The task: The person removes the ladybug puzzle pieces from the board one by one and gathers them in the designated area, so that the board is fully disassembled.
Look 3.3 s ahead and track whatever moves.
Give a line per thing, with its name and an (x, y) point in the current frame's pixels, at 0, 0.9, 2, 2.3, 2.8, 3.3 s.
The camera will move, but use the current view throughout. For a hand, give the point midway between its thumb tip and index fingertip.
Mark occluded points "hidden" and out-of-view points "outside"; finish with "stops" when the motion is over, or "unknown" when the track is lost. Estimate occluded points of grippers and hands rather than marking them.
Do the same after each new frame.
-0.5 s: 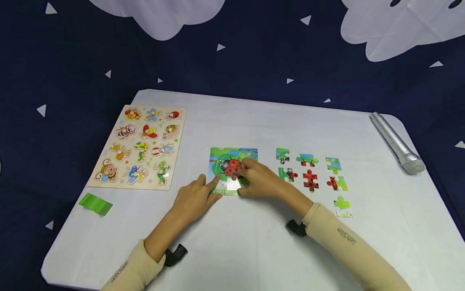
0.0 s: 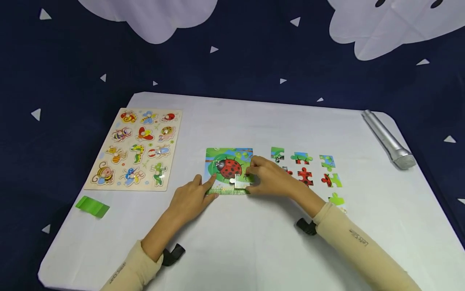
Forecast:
jigsaw piece with grass and ladybug underside: (243, 182) (307, 199) (309, 197) (309, 197) hidden hidden
green corner jigsaw piece with leaf and grass: (214, 184) (214, 184) (214, 184) (215, 183) (224, 179) (271, 193)
right hand: (248, 184) (313, 202) (219, 182) (217, 183) (226, 179) (273, 191)

